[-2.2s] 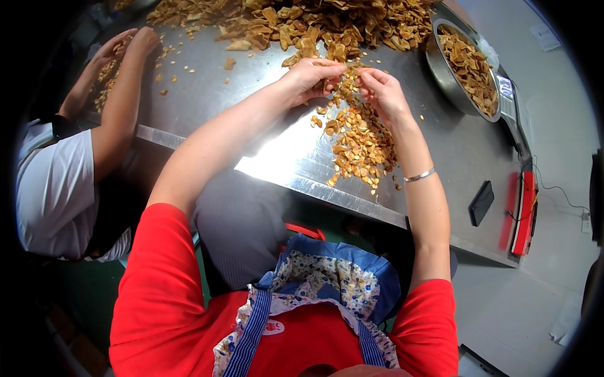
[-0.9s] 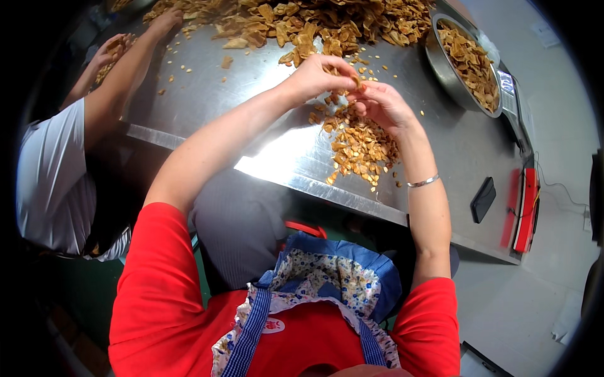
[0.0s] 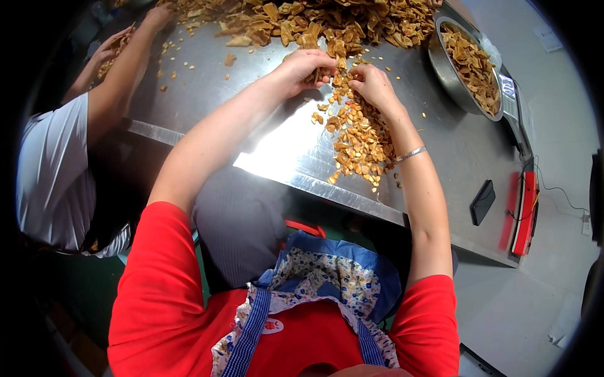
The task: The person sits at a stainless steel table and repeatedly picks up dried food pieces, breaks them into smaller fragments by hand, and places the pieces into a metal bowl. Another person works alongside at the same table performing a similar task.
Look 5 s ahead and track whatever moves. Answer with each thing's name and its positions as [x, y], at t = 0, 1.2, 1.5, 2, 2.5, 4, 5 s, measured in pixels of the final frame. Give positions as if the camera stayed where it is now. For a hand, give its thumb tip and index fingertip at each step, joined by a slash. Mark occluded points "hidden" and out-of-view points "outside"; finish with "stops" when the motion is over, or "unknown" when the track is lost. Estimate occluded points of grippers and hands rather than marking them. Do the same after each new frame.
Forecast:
handful of dried food slices: [316, 74] [306, 60] [314, 76] [323, 85] [328, 83] [327, 53] [487, 91]
golden dried food slice: hidden [334, 81] [342, 71] [348, 75] [353, 74] hidden hidden
left hand: [335, 62]/[331, 63] [313, 39]/[312, 45] [334, 59]/[329, 66] [345, 73]/[345, 76] [349, 61]/[349, 73] [318, 39]/[339, 41] [281, 33]/[284, 22]
right hand: [352, 80]/[355, 74] [342, 78]/[354, 80] [352, 78]/[356, 81] [357, 80]/[356, 81] [360, 79]/[358, 78] [314, 56]/[329, 52] [488, 90]/[493, 86]

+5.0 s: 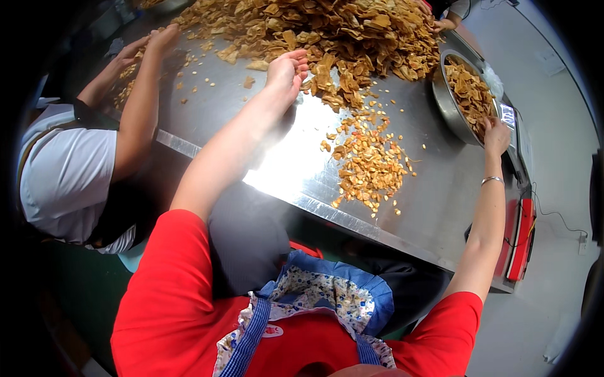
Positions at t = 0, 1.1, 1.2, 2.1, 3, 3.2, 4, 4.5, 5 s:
golden dried food slice: hidden [345, 89] [345, 83] [361, 102] [368, 99] [364, 100] [353, 107] [356, 108] [347, 113]
left hand: [301, 62]/[304, 51] [343, 81]/[335, 85] [342, 79]/[338, 87] [359, 109]/[353, 101] [357, 92]/[359, 96] [358, 96]/[356, 97] [351, 99]/[347, 104] [352, 103]/[351, 109] [345, 108]/[341, 112]
right hand: [488, 122]/[494, 118] [349, 91]/[353, 92] [351, 92]/[354, 93] [367, 103]/[364, 106] [381, 97]/[371, 101] [375, 98]/[372, 102] [361, 108]/[364, 110] [366, 108]/[372, 111] [381, 131]/[386, 129]

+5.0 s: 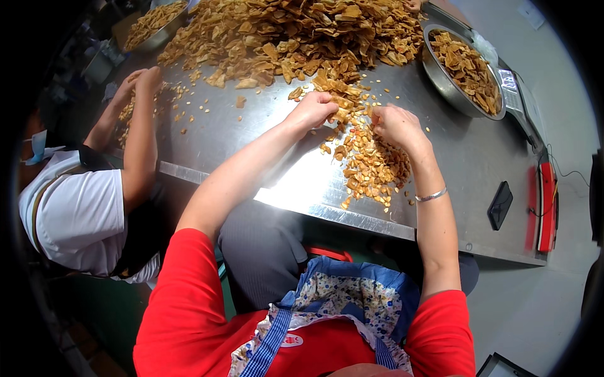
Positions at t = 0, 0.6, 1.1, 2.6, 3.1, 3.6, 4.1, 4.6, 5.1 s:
golden dried food slice: [339, 112] [339, 120] [335, 115] [335, 94] hidden hidden hidden hidden hidden
handful of dried food slices: hidden hidden hidden hidden [296, 89] [315, 106] [318, 102] [329, 114] [333, 112]
long dried food slice: hidden hidden hidden hidden hidden [320, 82] [344, 86] stops
left hand: [336, 108]/[332, 113] [345, 111]/[345, 116] [341, 106]/[339, 114] [336, 90]/[334, 93] [294, 71]/[296, 72] [325, 94]/[321, 89] [331, 82]/[327, 90] [344, 101]/[339, 103] [343, 113]/[347, 103]
right hand: [377, 123]/[382, 120] [345, 112]/[354, 120] [350, 103]/[353, 123] [339, 99]/[342, 100] [355, 110]/[356, 110] [334, 83]/[339, 81] [363, 94]/[364, 95] [356, 120]/[363, 114] [351, 102]/[354, 105]

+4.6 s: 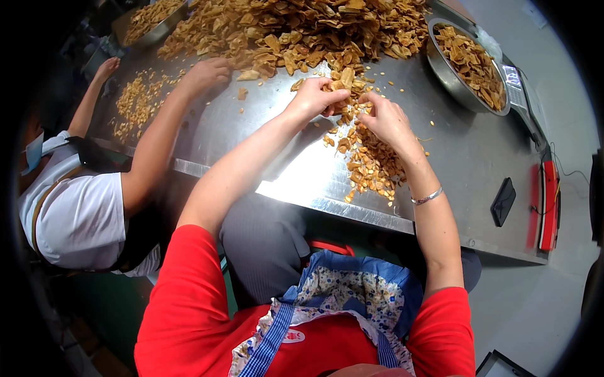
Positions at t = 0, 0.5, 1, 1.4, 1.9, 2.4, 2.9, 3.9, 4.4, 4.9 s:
golden dried food slice: [359, 107] [350, 98] [361, 101] [355, 95] [351, 97] [356, 95] [354, 96] [350, 98] [351, 94] [349, 102]
left hand: [348, 93]/[343, 95] [347, 105]/[351, 95] [357, 111]/[357, 105] [353, 106]/[349, 104] [345, 96]/[346, 98] [351, 95]/[351, 98] [350, 97]/[351, 97] [343, 89]/[346, 92] [342, 85]/[345, 87] [351, 101]/[351, 105]
right hand: [360, 112]/[367, 107] [355, 94]/[359, 97] [371, 95]/[368, 102] [357, 99]/[362, 105] [346, 106]/[359, 103] [362, 92]/[364, 102] [364, 93]/[364, 104] [360, 97]/[366, 96] [363, 89]/[362, 93] [352, 98]/[365, 105]

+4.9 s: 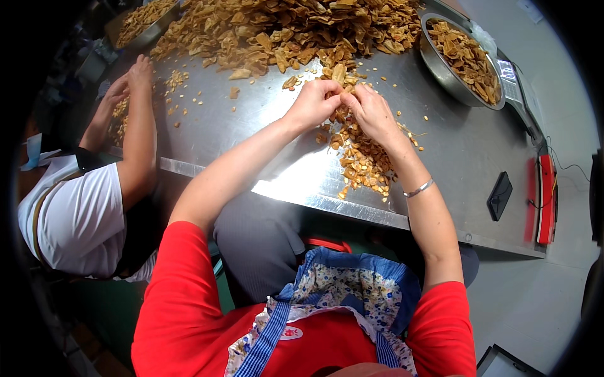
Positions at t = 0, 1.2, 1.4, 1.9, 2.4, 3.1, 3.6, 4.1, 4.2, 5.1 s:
handful of dried food slices: hidden [295, 89] [305, 93] [331, 103] [332, 83] [342, 92] [349, 99] [339, 100] [336, 103] [344, 108]
long dried food slice: [339, 73] [339, 73] [335, 77] [345, 86] [350, 79] [375, 93] [374, 97] [365, 93] [366, 96] [373, 96]
left hand: [342, 97]/[342, 101] [300, 62]/[299, 72] [315, 75]/[314, 79] [345, 87]/[343, 95] [353, 78]/[342, 80] [366, 81]/[359, 91] [359, 85]/[363, 85] [350, 88]/[347, 87] [351, 90]/[346, 90] [362, 90]/[361, 87]
right hand: [343, 94]/[357, 101] [325, 102]/[352, 105] [326, 102]/[346, 104] [357, 104]/[350, 101] [376, 85]/[374, 74] [373, 92]/[367, 85] [385, 94]/[377, 88] [381, 103]/[373, 94] [383, 101]/[378, 104] [388, 93]/[380, 108]

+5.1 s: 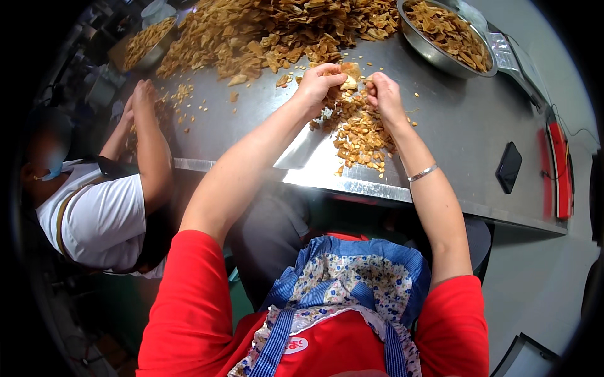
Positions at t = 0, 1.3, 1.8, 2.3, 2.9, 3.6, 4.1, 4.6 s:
handful of dried food slices: [332, 94] [375, 64] hidden hidden hidden hidden hidden hidden
small dried food slice: hidden hidden hidden [377, 63] [360, 80] [361, 76] [357, 88] [357, 92]
left hand: [345, 75]/[345, 73] [386, 48]/[383, 50] [406, 7]/[402, 17] [368, 112]/[367, 111] [357, 83]/[358, 87] [358, 74]/[355, 83] [354, 84]/[351, 97] [357, 84]/[354, 94]
right hand: [370, 74]/[367, 90] [378, 96]/[376, 94] [379, 92]/[379, 87] [376, 67]/[376, 57] [367, 79]/[366, 73] [363, 81]/[362, 81] [354, 94]/[365, 103] [363, 84]/[362, 99]

